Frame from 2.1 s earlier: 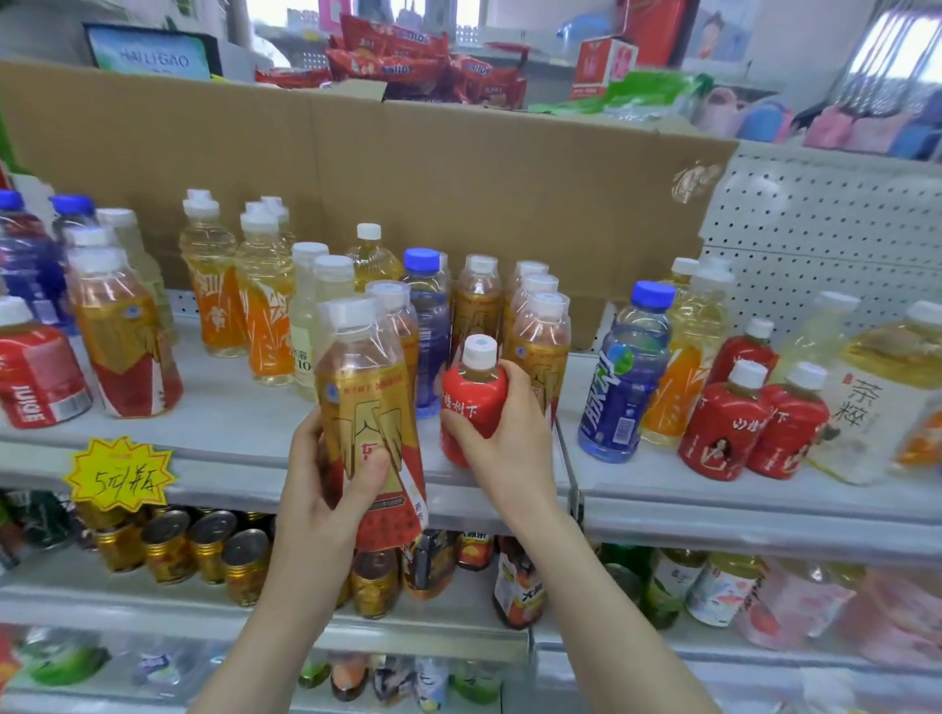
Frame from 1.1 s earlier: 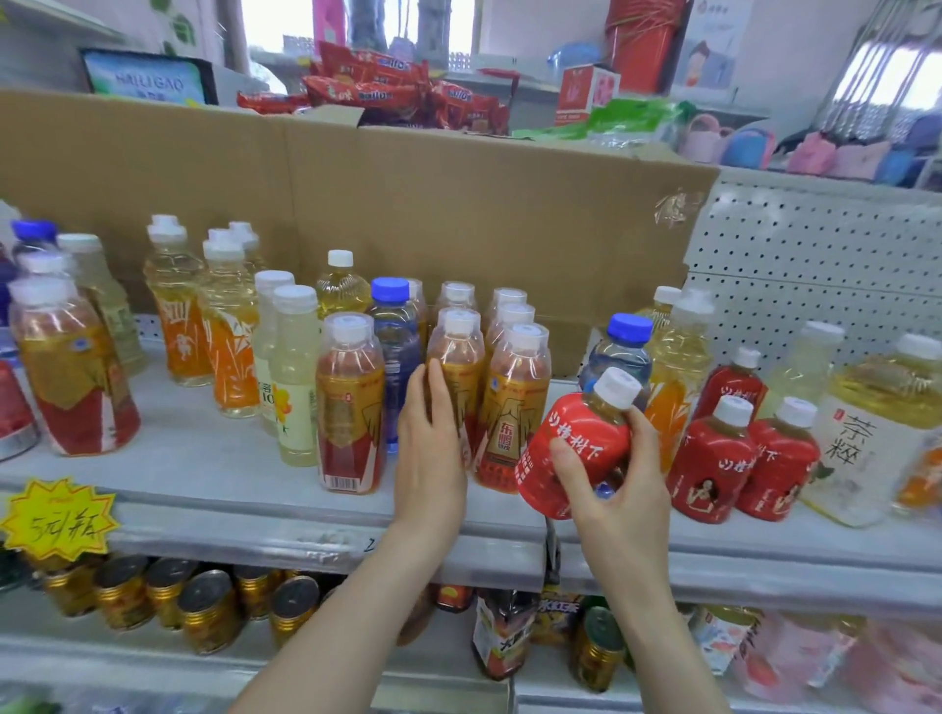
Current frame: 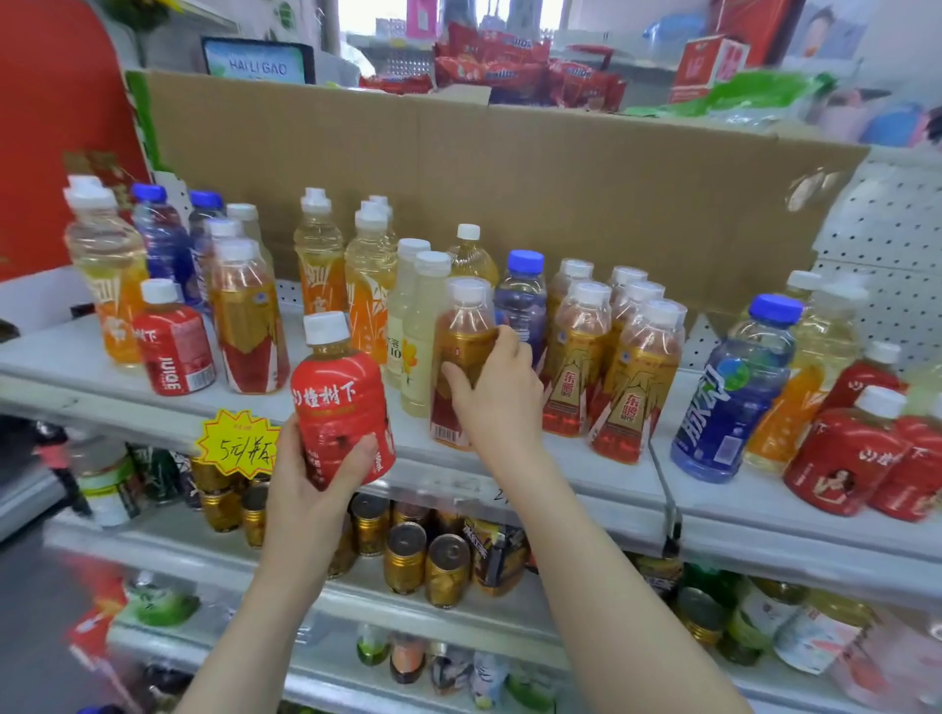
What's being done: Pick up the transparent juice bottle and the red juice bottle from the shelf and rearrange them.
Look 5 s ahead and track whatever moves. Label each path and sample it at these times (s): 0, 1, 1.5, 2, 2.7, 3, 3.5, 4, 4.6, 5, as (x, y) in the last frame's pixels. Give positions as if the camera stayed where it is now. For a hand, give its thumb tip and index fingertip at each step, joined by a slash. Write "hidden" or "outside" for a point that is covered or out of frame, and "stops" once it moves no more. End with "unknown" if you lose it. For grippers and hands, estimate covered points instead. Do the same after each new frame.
small red juice bottle: (340, 405) (373, 399) (326, 418) (93, 412) outside outside outside outside outside (35, 300)
blue sports drink bottle: (523, 302) (511, 360) (527, 350) (256, 368) (8, 272) (77, 255) stops
orange beverage bottle: (110, 272) (110, 272) (110, 272) (110, 272) (110, 272) (110, 272) (110, 272) (90, 272) (297, 284) (327, 297)
left hand: (375, 447)/(337, 401) (404, 438)/(374, 400) (342, 436)/(331, 404) (91, 416)/(115, 392) outside outside outside outside outside/(19, 289) (29, 306)/(53, 287)
right hand: (450, 360)/(501, 321) (520, 279)/(543, 255) (485, 335)/(541, 301) (207, 327)/(253, 308) outside/(30, 209) (47, 239)/(108, 213) (21, 243)/(30, 193) (41, 236)/(103, 212) (253, 235)/(327, 215) (296, 259)/(359, 236)

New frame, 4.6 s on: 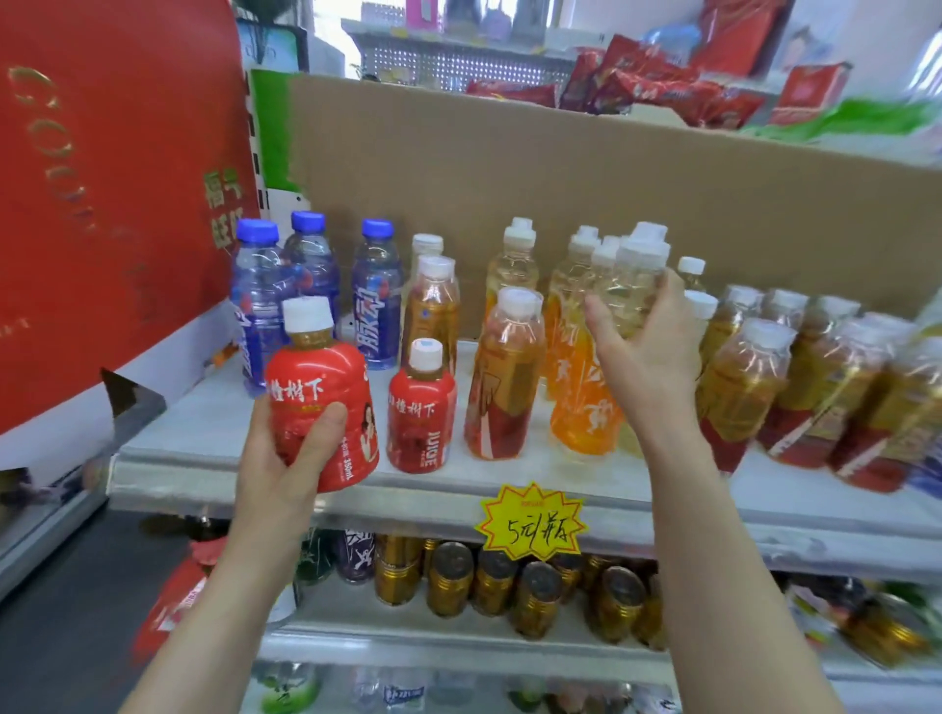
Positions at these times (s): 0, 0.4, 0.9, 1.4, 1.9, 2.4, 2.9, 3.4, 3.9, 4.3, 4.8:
small red juice bottle: (321, 397) (344, 384) (310, 412) (409, 455) (886, 597) outside outside outside outside outside outside
orange beverage bottle: (611, 342) (585, 345) (588, 336) (588, 336) (588, 336) hidden hidden hidden hidden hidden hidden
small red juice bottle: (422, 408) (422, 408) (421, 405) (568, 433) outside outside outside outside outside stops
left hand: (343, 412)/(323, 374) (364, 399)/(332, 364) (329, 420)/(316, 391) (421, 454)/(414, 433) (941, 624)/(798, 548) outside outside outside outside outside outside
right hand: (590, 292)/(650, 265) (569, 308)/(626, 279) (404, 416)/(447, 361) (577, 429)/(585, 401) outside outside outside outside outside outside outside

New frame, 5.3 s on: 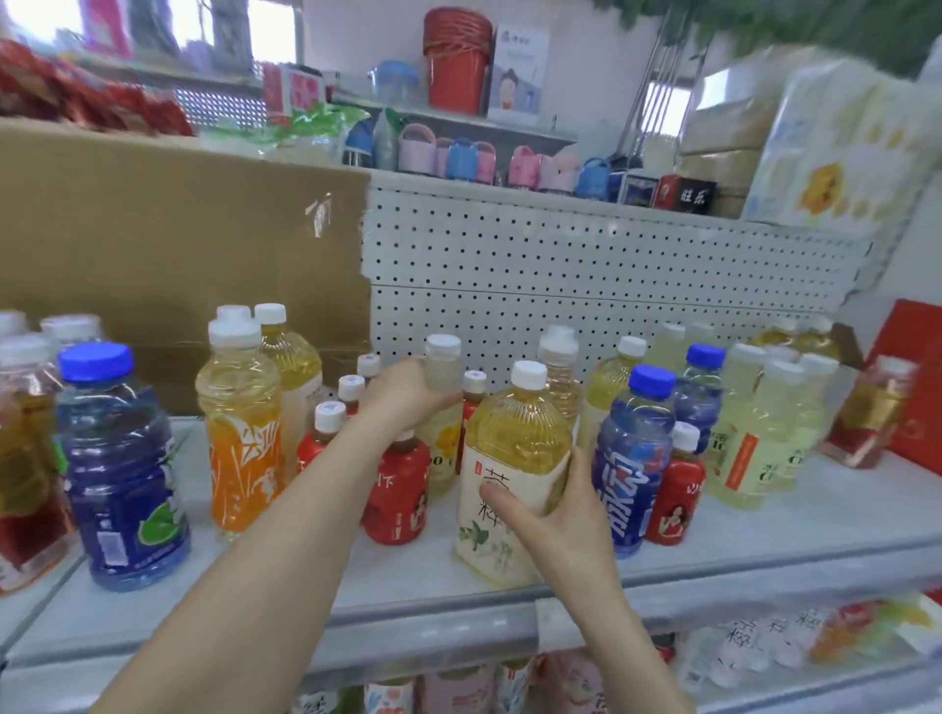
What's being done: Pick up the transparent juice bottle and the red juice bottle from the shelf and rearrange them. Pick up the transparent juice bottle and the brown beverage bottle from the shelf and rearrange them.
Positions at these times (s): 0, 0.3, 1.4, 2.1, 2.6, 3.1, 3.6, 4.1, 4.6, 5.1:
large yellow tea bottle with white label: (514, 474) (530, 464) outside (882, 420) (828, 395) stops
transparent C100 lemon juice bottle: (440, 412) (424, 318) (893, 487) (878, 434) (877, 438) (878, 451) (880, 464) (858, 552) outside (250, 713)
brown beverage bottle with gold and red label: (870, 414) (870, 414) (870, 414) (870, 414) (870, 414) (879, 420) (899, 448) (867, 489) (636, 588) (450, 538)
left hand: (463, 389)/(442, 390) (438, 294)/(421, 272) (926, 448)/(907, 427) (905, 412)/(885, 386) (910, 417)/(874, 395) (917, 427)/(866, 404) (911, 431)/(877, 413) (895, 511)/(839, 489) outside (228, 670)/(211, 611)
right hand: (480, 493)/(534, 443) (503, 471)/(548, 432) outside (857, 413)/(882, 398) (820, 398)/(852, 376) (884, 395)/(905, 377) (912, 422)/(926, 395) (931, 463)/(866, 422) (678, 549)/(639, 485) (452, 495)/(453, 432)

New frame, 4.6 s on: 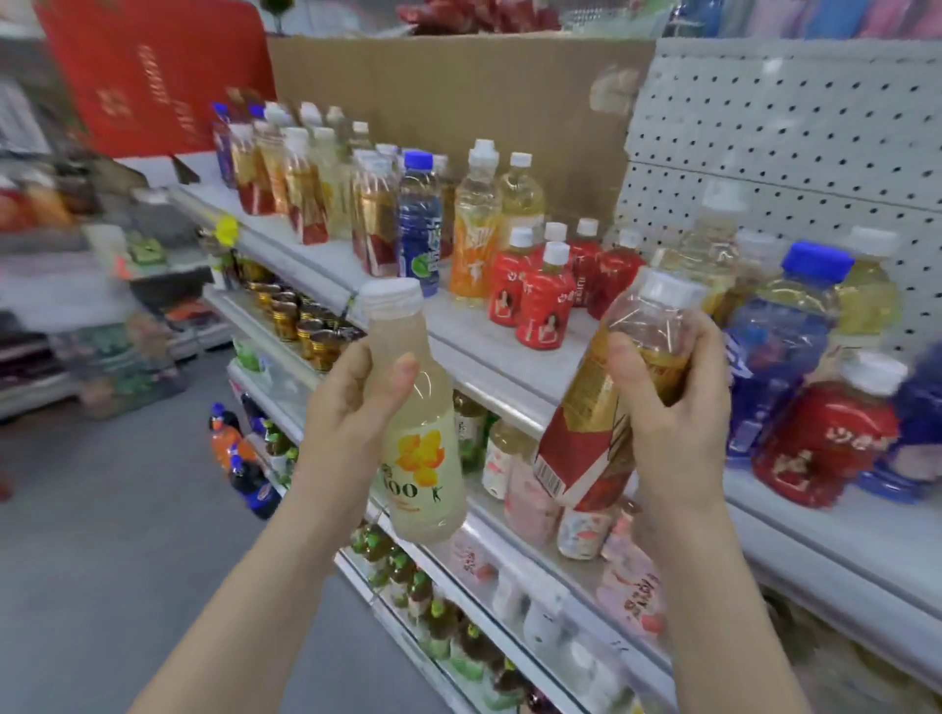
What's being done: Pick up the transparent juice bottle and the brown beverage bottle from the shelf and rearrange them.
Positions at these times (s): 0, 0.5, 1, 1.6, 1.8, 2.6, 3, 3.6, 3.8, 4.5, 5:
transparent C100 lemon juice bottle: (411, 412) (380, 305) (316, 283) (233, 284) (248, 282) (466, 336) outside outside outside stops
brown beverage bottle with gold and red label: (611, 397) (504, 301) (381, 224) (322, 214) (323, 214) hidden hidden hidden hidden hidden hidden
left hand: (417, 360)/(426, 342) (366, 257)/(382, 252) (306, 241)/(318, 242) (213, 239)/(234, 240) (233, 239)/(251, 240) (455, 284)/(482, 283) (747, 413)/(778, 337) outside outside outside outside
right hand: (618, 339)/(653, 308) (505, 254)/(544, 231) (365, 201)/(402, 168) (306, 188)/(333, 150) (305, 187)/(335, 144) (432, 338)/(481, 307) (859, 424)/outside outside outside outside unknown

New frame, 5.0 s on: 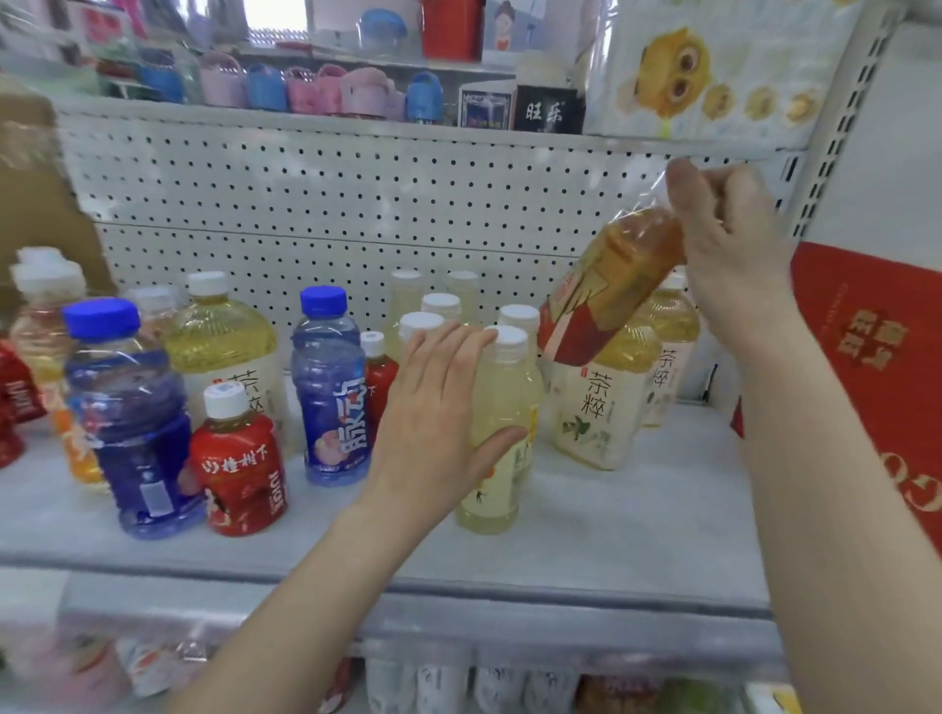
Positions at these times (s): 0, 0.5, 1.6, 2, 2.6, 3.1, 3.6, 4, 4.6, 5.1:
brown beverage bottle with gold and red label: (611, 280) (593, 462) (168, 512) outside outside outside outside outside outside outside
small red juice bottle: (237, 461) (237, 461) (233, 467) (231, 470) outside (2, 411) (26, 387) stops
orange beverage bottle: (56, 368) (56, 368) (56, 368) (56, 368) (56, 368) (56, 368) (56, 368) (80, 370) outside outside
left hand: (522, 427)/(482, 332) (525, 424)/(482, 333) (173, 600)/(208, 503) outside/(14, 547) outside outside outside outside outside outside
right hand: (676, 153)/(682, 189) (601, 353)/(607, 364) (230, 400)/(265, 379) (185, 487)/(256, 421) outside outside/(45, 366) outside (36, 390)/(134, 354) outside outside

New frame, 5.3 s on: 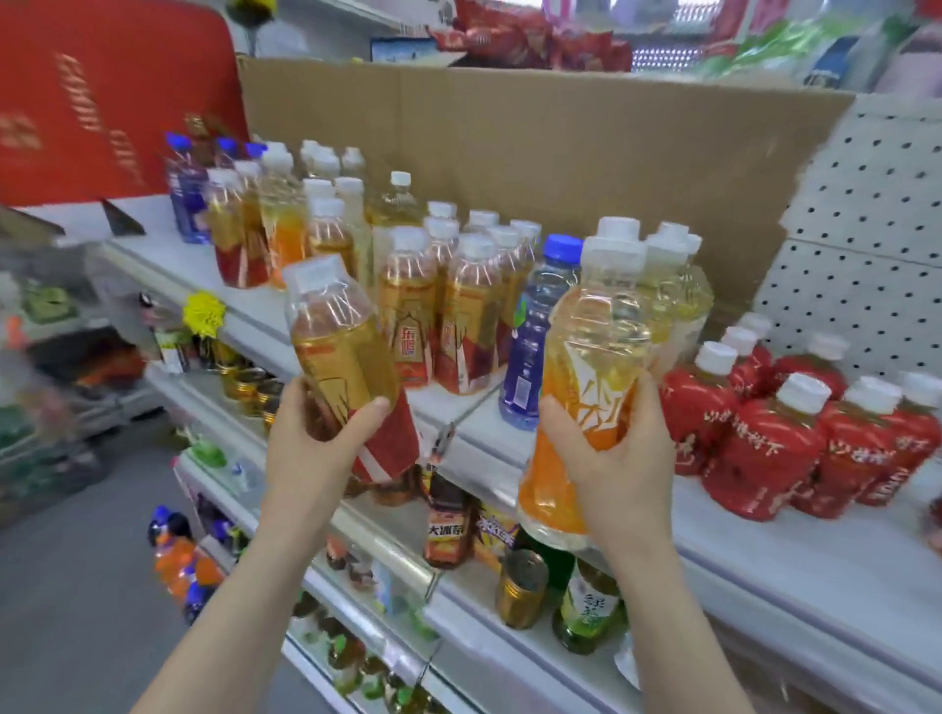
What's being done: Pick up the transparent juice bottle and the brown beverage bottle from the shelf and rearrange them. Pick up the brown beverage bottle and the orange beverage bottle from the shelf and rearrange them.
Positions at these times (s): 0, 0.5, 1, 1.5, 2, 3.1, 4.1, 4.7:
brown beverage bottle with gold and red label: (352, 371) (366, 295) (385, 289) stops
orange beverage bottle: (586, 395) (467, 353) (455, 343) (564, 370) (614, 399) (126, 261) (157, 194) (194, 209)
blue sports drink bottle with lime label: (537, 331) (537, 331) (537, 331) (543, 334) (527, 335) (23, 246) (221, 198) (175, 179)
left hand: (389, 397)/(352, 368) (370, 314)/(346, 280) (374, 303)/(365, 265) (510, 361)/(504, 295) (530, 359)/(523, 318) outside/(39, 243) (225, 209)/(218, 199) (228, 226)/(229, 182)
right hand: (543, 403)/(585, 365) (443, 355)/(482, 330) (432, 344)/(469, 322) (527, 368)/(583, 343) (569, 396)/(638, 371) (116, 235)/(168, 228) (151, 172)/(189, 167) (184, 186)/(231, 174)

